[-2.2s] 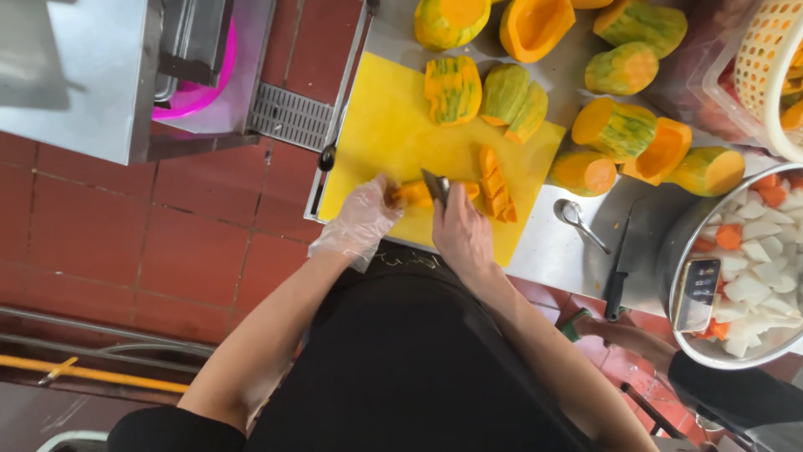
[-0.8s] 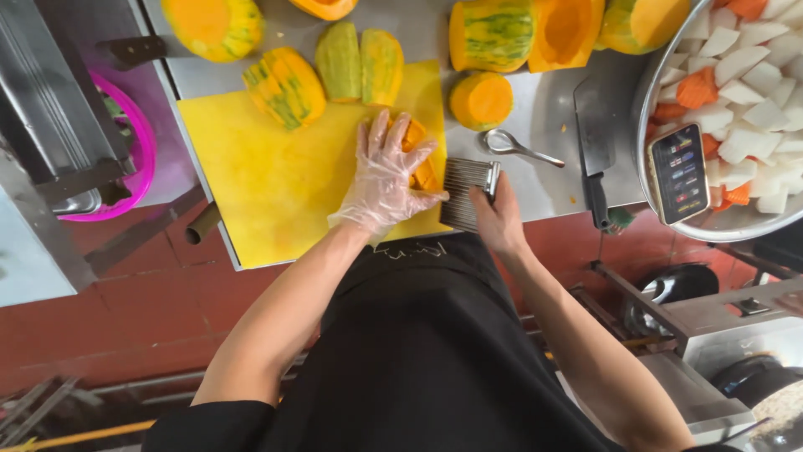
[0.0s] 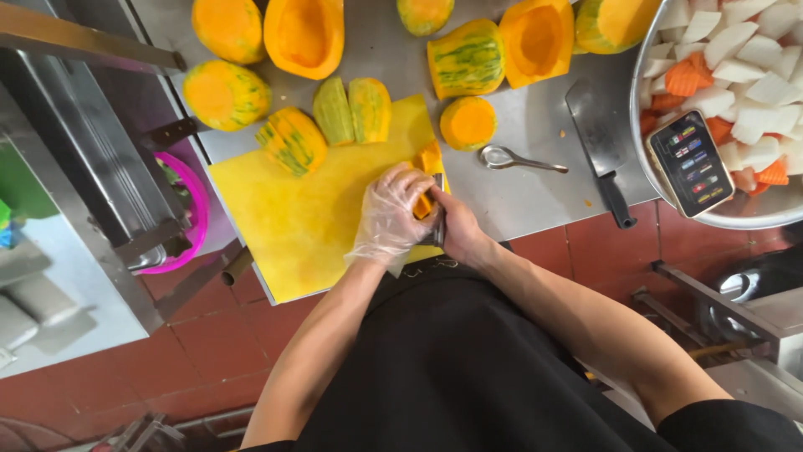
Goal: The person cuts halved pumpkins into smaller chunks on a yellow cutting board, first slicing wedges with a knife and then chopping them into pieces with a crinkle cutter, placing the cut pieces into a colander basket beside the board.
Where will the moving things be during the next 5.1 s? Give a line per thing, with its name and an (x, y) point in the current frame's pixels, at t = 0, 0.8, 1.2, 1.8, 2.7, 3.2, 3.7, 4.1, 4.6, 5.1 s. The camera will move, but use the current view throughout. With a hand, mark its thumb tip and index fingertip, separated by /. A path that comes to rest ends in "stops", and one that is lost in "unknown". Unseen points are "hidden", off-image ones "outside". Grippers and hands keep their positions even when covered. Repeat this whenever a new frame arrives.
metal crinkle cutter: (438, 223) (539, 132) (658, 25) (548, 213) (497, 214) (459, 204) (429, 179) (441, 137) (421, 134) (421, 134)
black-handled knife: (598, 151) (598, 151) (598, 151) (598, 151) (598, 151) (598, 151) (598, 151) (598, 151) (608, 172) (580, 213)
pumpkin quarter: (333, 110) (333, 110) (333, 110) (333, 110) (336, 110) (375, 199) (383, 225) (382, 228) (372, 230) (379, 225)
left hand: (437, 208)/(429, 181) (452, 216)/(451, 181) outside (453, 159)/(436, 150) (344, 95)/(329, 104) (366, 192)/(365, 195) (374, 218)/(364, 215) (374, 222)/(364, 212) (363, 220)/(353, 215) (372, 222)/(362, 221)
right hand: (434, 187)/(411, 189) (453, 187)/(422, 180) (714, 23)/outside (573, 203)/(558, 193) (507, 208)/(507, 198) (467, 194)/(477, 184) (437, 193)/(448, 177) (457, 131)/(474, 99) (612, 185)/(625, 176) (543, 259)/(570, 231)

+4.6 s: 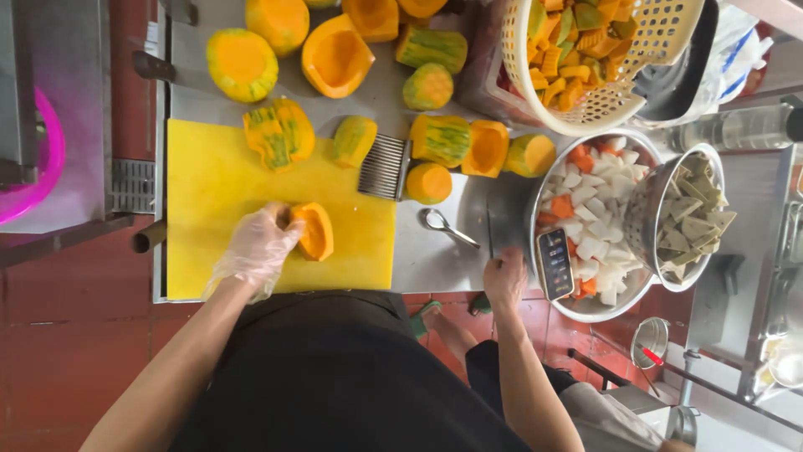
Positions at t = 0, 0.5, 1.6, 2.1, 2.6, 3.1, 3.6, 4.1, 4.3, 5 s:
black-handled knife: (491, 245) (478, 262) (330, 224) (347, 238) (337, 242) (277, 197) (264, 203) (264, 204) (270, 200) (387, 209)
pumpkin quarter: (312, 231) (321, 228) (327, 225) (346, 220) stops
striped pumpkin quarter: (267, 136) (267, 136) (267, 136) (265, 128) (243, 179) (259, 195) (252, 201) (263, 202) (269, 200) (308, 185)
left hand: (303, 221)/(289, 215) (311, 226)/(295, 224) (314, 224)/(300, 220) (294, 151)/(260, 129) (229, 178)/(216, 160) (251, 196)/(248, 198) (252, 205)/(250, 214) (257, 205)/(256, 210) (260, 203)/(259, 206) (303, 122)/(281, 131)
right hand: (492, 254)/(501, 250) (448, 292)/(468, 275) (342, 267)/(351, 264) (367, 271)/(374, 266) (358, 265)/(361, 255) (303, 246)/(309, 239) (288, 246)/(295, 239) (291, 252)/(294, 236) (292, 244)/(298, 232) (384, 244)/(394, 244)

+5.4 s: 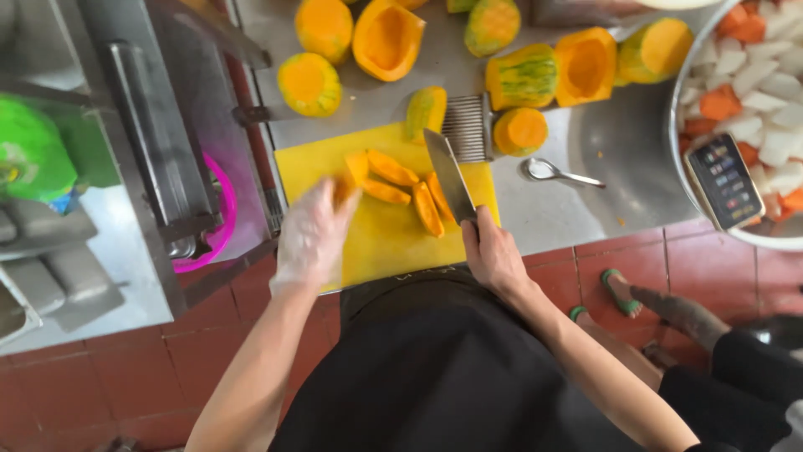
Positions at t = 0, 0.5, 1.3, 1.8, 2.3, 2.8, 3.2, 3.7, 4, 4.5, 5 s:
black-handled knife: (453, 186) (364, 208) (374, 226) (375, 226) (388, 227) (437, 199) (501, 193) (435, 182) (368, 200) (352, 213) (362, 217)
pumpkin quarter: (425, 113) (425, 113) (425, 113) (425, 113) (425, 113) (425, 113) (441, 92) (363, 199) (362, 211) (365, 216) (367, 221)
striped pumpkin quarter: (350, 177) (363, 228) (371, 225) (372, 227) (385, 225) (410, 209) stops
left hand: (355, 200)/(338, 188) (351, 238)/(346, 228) (364, 225)/(364, 230) (367, 225)/(366, 233) (372, 231)/(370, 227) (377, 189)/(375, 186) (458, 108)/(429, 83) (364, 196)/(356, 200) (347, 213)/(344, 222) (353, 220)/(353, 227) (357, 230)/(356, 237)
right hand: (467, 224)/(477, 219) (403, 243)/(407, 236) (401, 261)/(407, 253) (403, 266)/(407, 257) (416, 259)/(418, 251) (450, 240)/(459, 237) (502, 232)/(512, 226) (456, 221)/(465, 216) (398, 241)/(401, 231) (381, 249)/(384, 243) (391, 252)/(393, 246)

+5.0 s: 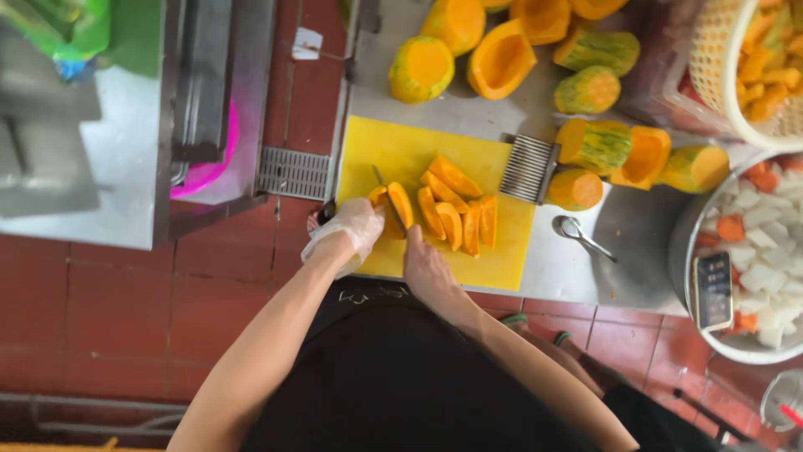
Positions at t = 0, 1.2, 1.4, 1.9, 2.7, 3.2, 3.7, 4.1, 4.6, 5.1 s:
black-handled knife: (393, 205) (549, 225) (572, 234) (576, 233) (568, 237) (585, 214) (498, 242) (461, 242) (480, 236) (467, 252)
hollowed pumpkin half: (501, 59) (501, 59) (501, 59) (501, 59) (509, 43) (544, 106) (377, 248) (374, 241) (423, 278) (428, 289)
pile of pumpkin wedges: hidden (409, 178) (412, 175) (413, 173) (419, 159) stops
left hand: (381, 215)/(373, 222) (471, 237)/(481, 189) (474, 215)/(482, 181) (485, 227)/(509, 184) (498, 21)/(490, 17) (524, 114)/(497, 112) (363, 269)/(367, 250) (369, 263)/(365, 221) (426, 308)/(410, 264) (448, 306)/(399, 262)
right hand: (410, 248)/(414, 243) (547, 264)/(550, 259) (570, 271)/(572, 264) (578, 265)/(577, 260) (575, 270)/(582, 264) (584, 253)/(590, 251) (518, 275)/(520, 262) (485, 277)/(487, 260) (504, 271)/(506, 260) (494, 278)/(494, 267)

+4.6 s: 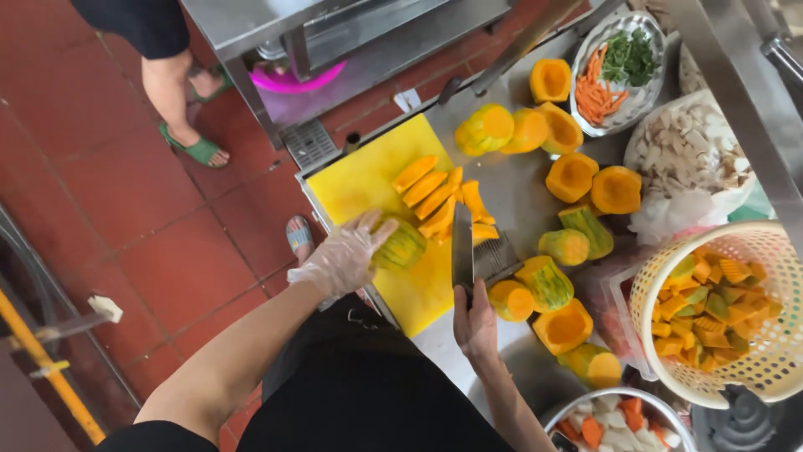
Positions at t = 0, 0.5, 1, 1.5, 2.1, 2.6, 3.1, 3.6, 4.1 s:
black-handled knife: (463, 251) (436, 263) (402, 238) (410, 228) (391, 209) (404, 221) (416, 232) (429, 243) (415, 239)
hollowed pumpkin half: (398, 244) (391, 257) (395, 230) (402, 220) (391, 207) (396, 227) (414, 239) hidden hidden
left hand: (374, 273)/(397, 227) (388, 289)/(386, 222) (387, 270)/(389, 236) (393, 262)/(388, 225) (381, 251)/(372, 215) (363, 259)/(379, 248) (402, 238)/(388, 226) (382, 229)/(387, 213) (388, 228)/(377, 217)
right hand: (459, 289)/(464, 286) (439, 298)/(444, 293) (408, 286)/(414, 272) (420, 278)/(426, 266) (399, 254)/(406, 240) (395, 296)/(407, 278) (400, 299)/(409, 285) (428, 285)/(436, 284) (419, 284)/(428, 283)

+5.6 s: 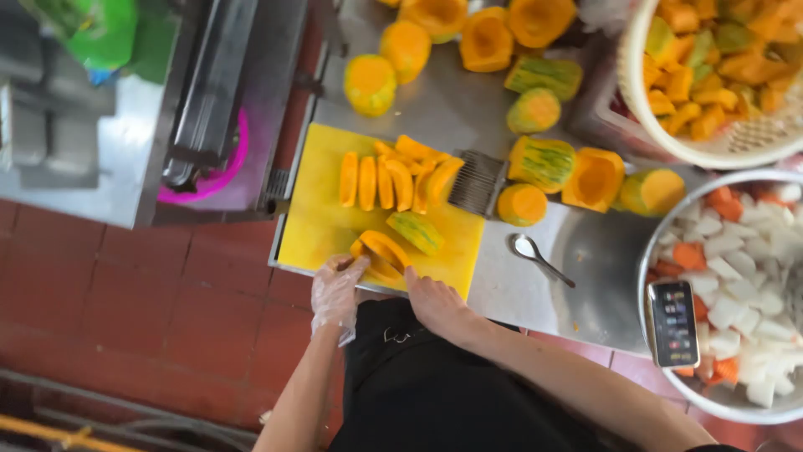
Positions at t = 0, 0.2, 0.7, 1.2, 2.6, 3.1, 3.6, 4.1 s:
black-handled knife: (385, 260) (380, 261) (407, 247) (478, 267) (489, 270) (442, 261) (428, 269) (424, 264)
pumpkin quarter: (380, 256) (376, 257) (380, 254) (360, 243) (348, 168) stops
green-skinned pumpkin quarter: (415, 231) (415, 231) (415, 231) (415, 231) (420, 246) (411, 262) stops
left hand: (368, 259)/(357, 259) (362, 260)/(353, 258) (381, 251)/(357, 233) (360, 228)/(355, 212) (398, 232)/(411, 224) (405, 267)/(401, 273) (401, 267)/(400, 280) (401, 266)/(398, 287)
right hand: (419, 292)/(416, 278) (413, 295)/(410, 279) (420, 291)/(428, 281) (454, 297)/(464, 298) (472, 307)/(481, 306) (470, 302)/(476, 293) (458, 302)/(466, 294) (454, 299)/(460, 291)

